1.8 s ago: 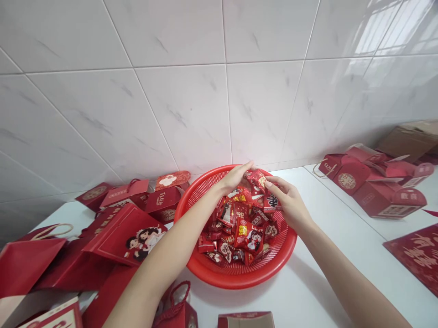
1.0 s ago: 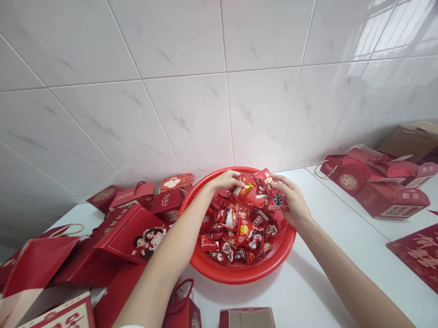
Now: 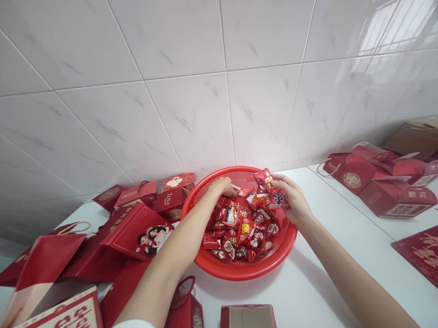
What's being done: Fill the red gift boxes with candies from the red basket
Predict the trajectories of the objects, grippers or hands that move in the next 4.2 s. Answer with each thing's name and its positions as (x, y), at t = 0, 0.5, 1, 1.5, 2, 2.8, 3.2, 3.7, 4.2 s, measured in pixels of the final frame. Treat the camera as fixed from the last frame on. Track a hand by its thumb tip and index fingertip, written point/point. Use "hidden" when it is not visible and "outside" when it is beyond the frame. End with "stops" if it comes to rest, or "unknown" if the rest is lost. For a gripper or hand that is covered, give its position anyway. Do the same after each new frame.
handful of red-wrapped candies with a black character: (274, 192) (275, 192) (273, 195) (274, 197) (274, 197) (273, 197) (271, 197) (272, 199) (270, 202)
left hand: (236, 198)/(230, 193) (239, 201)/(233, 194) (243, 190)/(229, 189) (230, 194)/(224, 197) (240, 187)/(237, 184) (228, 191)/(229, 179) (212, 213)/(221, 210) (224, 204)/(220, 207) (219, 198)/(222, 198)
right hand: (269, 182)/(270, 177) (269, 182)/(270, 177) (268, 183)/(270, 179) (268, 185)/(269, 181) (267, 186)/(267, 182) (265, 186)/(266, 181) (265, 187)/(265, 182) (264, 186)/(262, 184) (261, 191)/(265, 189)

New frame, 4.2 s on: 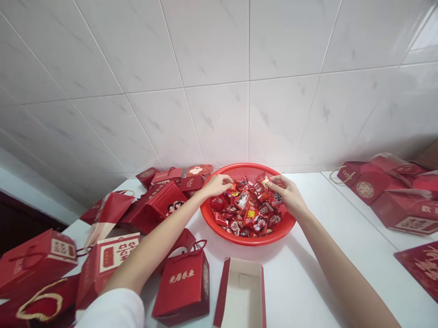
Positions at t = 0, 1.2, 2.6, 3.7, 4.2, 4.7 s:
small red gift box with cream label: (242, 294) (242, 294) (242, 294) (242, 294) (244, 279) (252, 272)
handful of red-wrapped candies with a black character: (272, 192) (274, 195) (271, 195) (278, 201) (262, 239) (257, 301)
left hand: (231, 186)/(233, 187) (248, 184)/(250, 181) (239, 221)/(239, 215) (234, 258)/(240, 239) (231, 252)/(235, 249) (230, 250)/(241, 250)
right hand: (265, 181)/(270, 182) (265, 189)/(266, 182) (261, 189)/(265, 179) (267, 193)/(268, 178) (254, 253)/(250, 229) (252, 245)/(246, 242)

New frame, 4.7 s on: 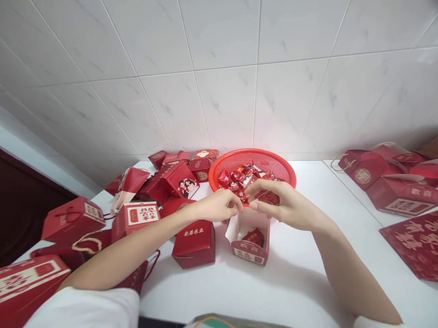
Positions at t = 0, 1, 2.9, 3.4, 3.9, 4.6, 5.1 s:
small red gift box with cream label: (250, 240) (251, 244) (325, 182) (324, 173) (323, 164) stops
red gift box with cord handle and gold lettering: (194, 242) (194, 242) (194, 242) (194, 242) (192, 243) (196, 271) (226, 253)
left hand: (233, 214)/(242, 215) (252, 235)/(260, 227) unknown
right hand: (252, 202)/(247, 200) (264, 243)/(263, 243) (317, 187)/(334, 174) unknown

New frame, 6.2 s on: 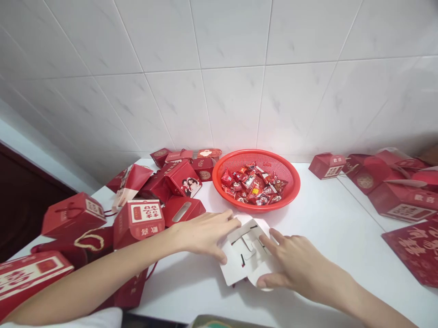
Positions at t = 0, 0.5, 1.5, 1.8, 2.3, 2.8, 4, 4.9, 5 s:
red gift box with cord handle and gold lettering: (248, 254) (258, 240) stops
left hand: (226, 262)/(237, 232) (241, 213)/(244, 210) (254, 175)/(252, 177) (257, 165)/(255, 167) (258, 189)/(259, 178) (256, 183)/(254, 181) (267, 199)/(270, 195) (264, 172)/(264, 168) (265, 171)/(265, 163)
right hand: (256, 282)/(260, 245) (272, 186)/(273, 191) (273, 174)/(271, 172) (263, 171)/(263, 174) (269, 172)/(266, 174) (267, 179)/(263, 181) (274, 185)/(270, 172) (271, 167)/(273, 161) (271, 168)/(272, 161)

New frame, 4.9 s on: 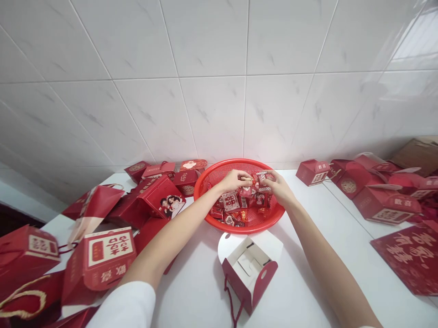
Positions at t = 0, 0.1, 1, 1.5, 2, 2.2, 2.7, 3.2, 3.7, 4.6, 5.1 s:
left hand: (253, 185)/(252, 181) (254, 184)/(253, 175) (251, 186)/(255, 167) (252, 193)/(257, 169) (226, 220)/(236, 219) (228, 201)/(234, 200) (225, 212)/(224, 210) (227, 227)/(232, 222) (231, 197)/(244, 193) (233, 185)/(239, 180) (235, 190)/(239, 173)
right hand: (259, 181)/(261, 173) (259, 181)/(260, 173) (252, 188)/(259, 179) (254, 187)/(259, 179) (256, 185)/(261, 176) (256, 184)/(260, 174) (256, 184)/(259, 176) stops

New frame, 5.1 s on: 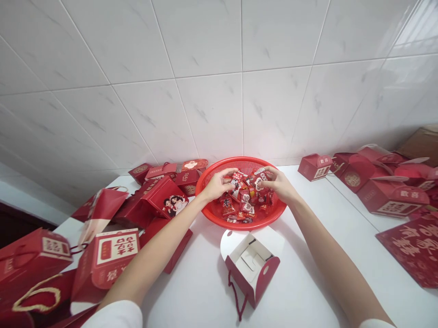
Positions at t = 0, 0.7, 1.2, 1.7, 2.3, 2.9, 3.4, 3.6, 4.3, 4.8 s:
left hand: (236, 188)/(240, 171) (239, 192)/(241, 176) (238, 194)/(240, 169) (239, 199)/(244, 184) (239, 201)/(247, 186) (238, 200)/(247, 186) (229, 192)/(238, 178) (221, 184)/(229, 174) (236, 185)/(230, 182) (248, 173)/(243, 170)
right hand: (257, 184)/(261, 174) (257, 184)/(260, 173) (258, 185)/(260, 173) (259, 185)/(260, 174) (259, 185)/(260, 174) (258, 185)/(260, 173) (257, 185)/(260, 173) (257, 184)/(261, 172) (257, 179)/(261, 171) (261, 170)/(263, 164)

